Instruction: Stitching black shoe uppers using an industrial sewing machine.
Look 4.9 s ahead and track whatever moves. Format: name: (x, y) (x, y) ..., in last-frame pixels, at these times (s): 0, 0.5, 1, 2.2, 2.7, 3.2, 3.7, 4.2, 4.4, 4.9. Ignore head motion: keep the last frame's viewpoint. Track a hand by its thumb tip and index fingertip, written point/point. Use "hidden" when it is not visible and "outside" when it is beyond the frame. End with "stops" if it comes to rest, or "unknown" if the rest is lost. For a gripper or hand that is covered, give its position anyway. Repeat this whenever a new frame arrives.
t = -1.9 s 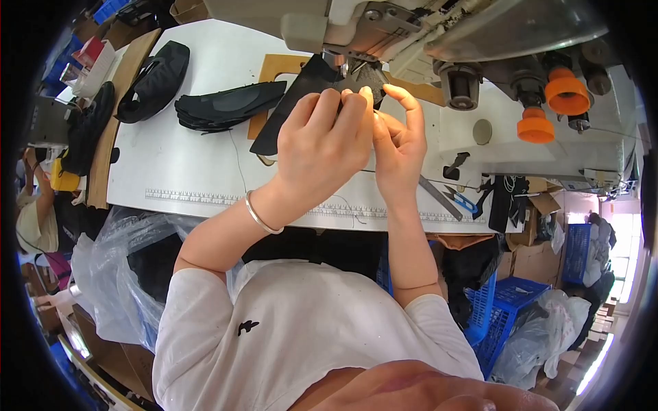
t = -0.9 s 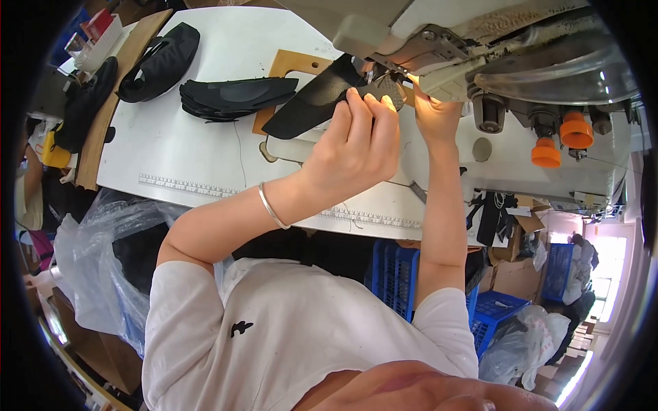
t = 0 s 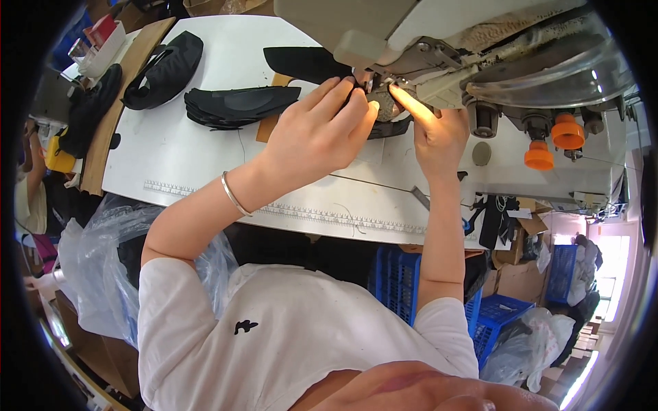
black shoe upper: (344, 78) (370, 111) (368, 124) (355, 130) (343, 133) (341, 136) (344, 134) (361, 121) (360, 121) (355, 123)
left hand: (345, 124)/(368, 107) (336, 112)/(359, 101) (337, 117)/(361, 104) (330, 111)/(363, 99) (337, 107)/(353, 96) (340, 105)/(351, 90) (338, 104)/(348, 89) (330, 108)/(348, 98) (331, 111)/(348, 98) (336, 108)/(346, 99)
right hand: (421, 113)/(398, 88) (416, 128)/(389, 100) (413, 144)/(387, 107) (402, 160)/(387, 114) (389, 150)/(384, 110) (393, 149)/(383, 104) (391, 149)/(384, 106) (404, 108)/(408, 97) (398, 105)/(404, 96) (398, 103)/(404, 93)

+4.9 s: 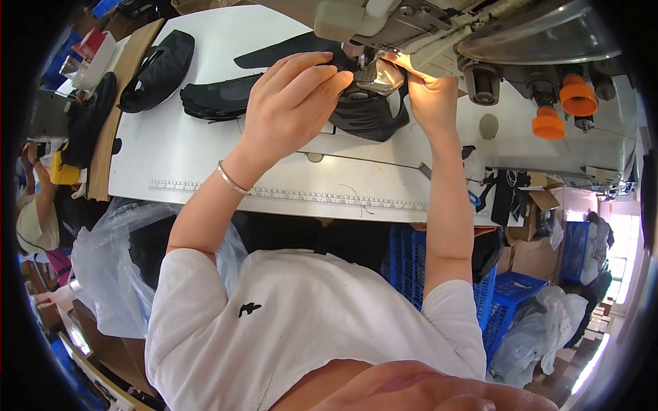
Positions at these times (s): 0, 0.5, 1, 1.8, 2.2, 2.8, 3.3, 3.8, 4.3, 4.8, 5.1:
left hand: (332, 87)/(340, 77) (343, 89)/(341, 86) (310, 84)/(327, 78) (334, 111)/(356, 92) (338, 112)/(355, 92) (337, 99)/(353, 74) (338, 108)/(359, 97) (341, 108)/(359, 97) (342, 112)/(358, 100) (336, 102)/(356, 91) (335, 99)/(354, 88)
right hand: (398, 78)/(403, 67) (391, 74)/(410, 52) (401, 87)/(401, 78) (379, 114)/(375, 75) (379, 113)/(376, 76) (377, 108)/(373, 75) (378, 108)/(372, 73) (381, 109)/(374, 75) (386, 113)/(382, 79) (378, 109)/(382, 77) (374, 109)/(376, 76)

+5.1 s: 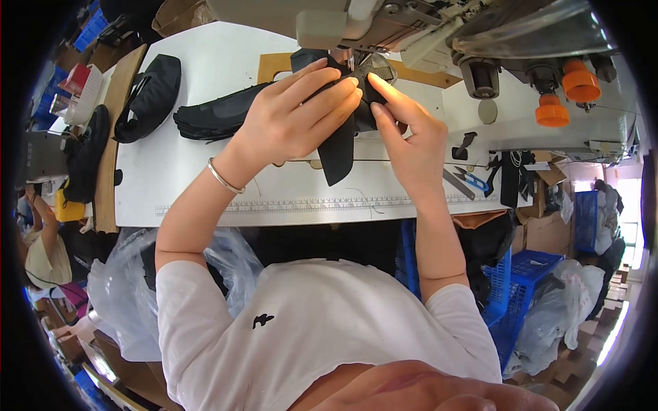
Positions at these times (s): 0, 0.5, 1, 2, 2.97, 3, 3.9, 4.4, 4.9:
black shoe upper: (352, 103) (349, 107) (347, 101) (333, 71) (339, 77) (338, 76) (346, 85) (351, 97) (353, 104)
left hand: (331, 105)/(349, 92) (327, 104)/(346, 91) (326, 136)/(350, 94) (344, 102)/(346, 90) (343, 106)/(350, 91) (345, 107)/(351, 92) (347, 108)/(350, 91) (331, 101)/(348, 80) (334, 91)/(340, 80)
right hand: (371, 110)/(369, 76) (369, 110)/(371, 76) (364, 110)/(368, 75) (359, 109)/(369, 75) (362, 110)/(372, 73) (366, 111)/(372, 75) (390, 106)/(379, 76) (382, 104)/(375, 73) (378, 103)/(371, 73)

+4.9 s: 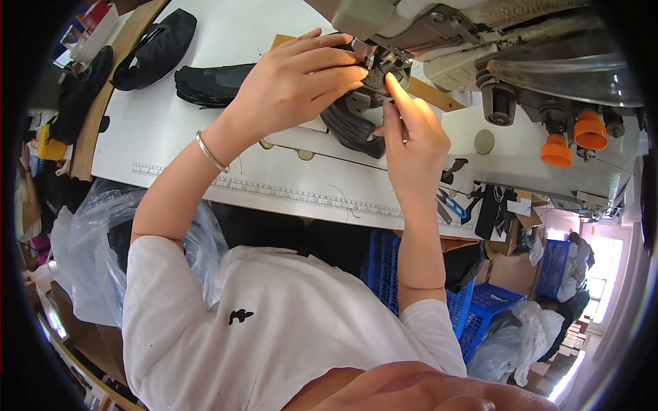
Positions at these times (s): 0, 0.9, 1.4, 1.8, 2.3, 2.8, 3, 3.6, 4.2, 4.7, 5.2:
black shoe upper: (358, 103) (349, 108) (329, 102) (352, 94) (360, 104) (362, 105) (367, 108) (367, 107) (360, 96) (368, 93) (370, 91)
left hand: (343, 85)/(353, 75) (341, 70)/(349, 60) (300, 53)/(342, 37) (316, 80)/(343, 64) (329, 92)/(352, 72) (331, 93)/(351, 76) (335, 96)/(353, 79) (334, 93)/(353, 75) (335, 122)/(359, 96) (366, 125)/(372, 103) (374, 122)/(377, 99)
right hand: (382, 107)/(384, 78) (385, 106)/(382, 73) (347, 112)/(365, 79) (379, 115)/(370, 87) (377, 102)/(372, 80) (379, 105)/(373, 81) (382, 106)/(377, 82) (386, 100)/(379, 78) (391, 106)/(382, 78) (394, 97)/(407, 75) (405, 90)/(414, 72)

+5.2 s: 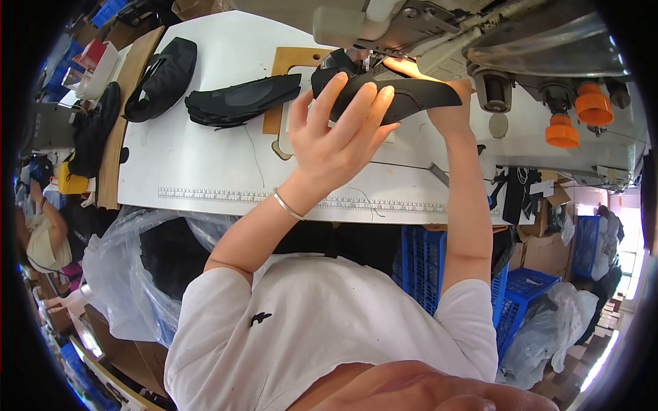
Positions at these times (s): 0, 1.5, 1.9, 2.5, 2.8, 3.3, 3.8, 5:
black shoe upper: (375, 90) (362, 82) (360, 80) (376, 88) (373, 100) (380, 121) (378, 117) (376, 113)
left hand: (383, 121)/(382, 99) (366, 111)/(378, 87) (366, 114)/(369, 91) (357, 114)/(367, 87) (353, 108)/(362, 87) (355, 107)/(364, 90) (344, 104)/(358, 90) (342, 93)/(349, 85)
right hand: (411, 83)/(417, 63) (423, 98)/(427, 82) (421, 111)/(402, 83) (398, 136)/(389, 89) (380, 139)/(385, 92) (387, 128)/(383, 93) (372, 161)/(373, 132) (377, 144)/(376, 123)

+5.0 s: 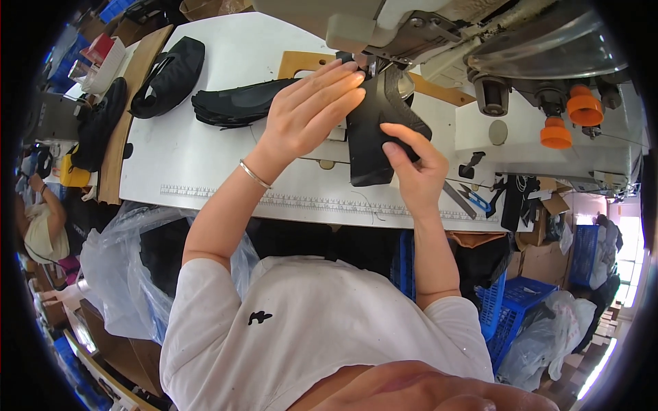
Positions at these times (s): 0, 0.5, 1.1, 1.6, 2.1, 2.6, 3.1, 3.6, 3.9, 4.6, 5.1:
black shoe upper: (380, 118) (381, 120) (385, 117) (389, 102) (389, 89) (387, 84) (381, 73) (376, 68) (350, 69) (160, 142) (178, 166)
left hand: (348, 97)/(355, 89) (344, 103)/(357, 90) (342, 100)/(356, 88) (339, 90)/(353, 77) (338, 89)/(352, 76) (344, 93)/(359, 80) (341, 90)/(358, 78) (311, 96)/(315, 80) (281, 26)/(295, 23) (167, 150)/(161, 128) (180, 174)/(178, 143)
right hand: (380, 148)/(379, 128) (386, 137)/(383, 120) (392, 124)/(387, 110) (353, 149)/(392, 102) (382, 142)/(374, 99) (420, 121)/(393, 87) (431, 98)/(403, 70) (422, 98)/(397, 69) (408, 69)/(415, 61) (146, 106)/(166, 99) (164, 133)/(187, 132)

